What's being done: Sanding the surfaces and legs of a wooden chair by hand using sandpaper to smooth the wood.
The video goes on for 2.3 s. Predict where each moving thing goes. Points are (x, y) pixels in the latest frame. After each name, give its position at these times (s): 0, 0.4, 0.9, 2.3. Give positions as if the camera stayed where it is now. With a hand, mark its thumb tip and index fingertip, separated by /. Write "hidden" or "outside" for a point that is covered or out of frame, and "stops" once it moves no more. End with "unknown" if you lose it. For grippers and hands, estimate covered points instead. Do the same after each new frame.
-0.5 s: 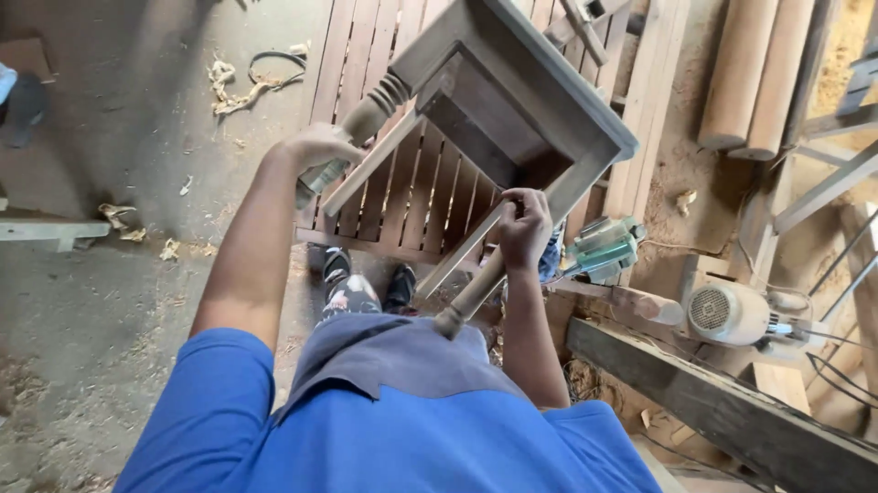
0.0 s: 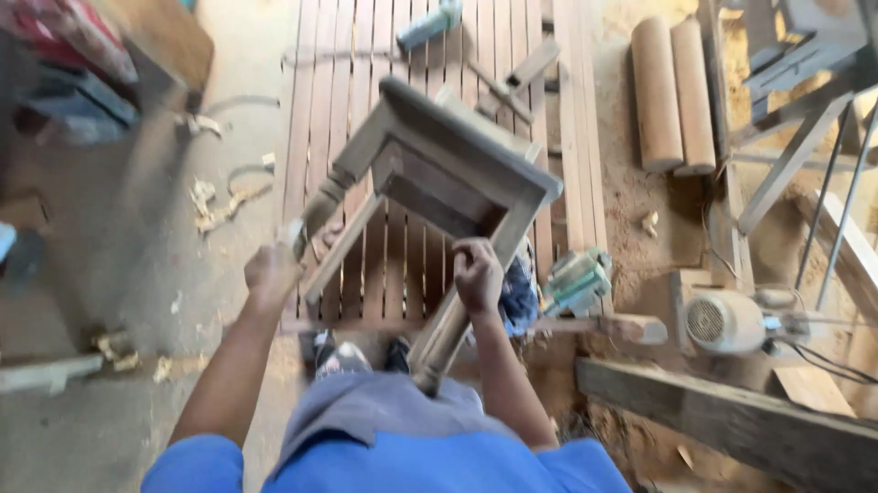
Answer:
piece of sandpaper: (291, 240) (318, 200) (308, 209) (318, 202)
left hand: (314, 267)/(280, 239) (325, 220)/(308, 193) (325, 233)/(319, 228) (336, 234)/(309, 210)

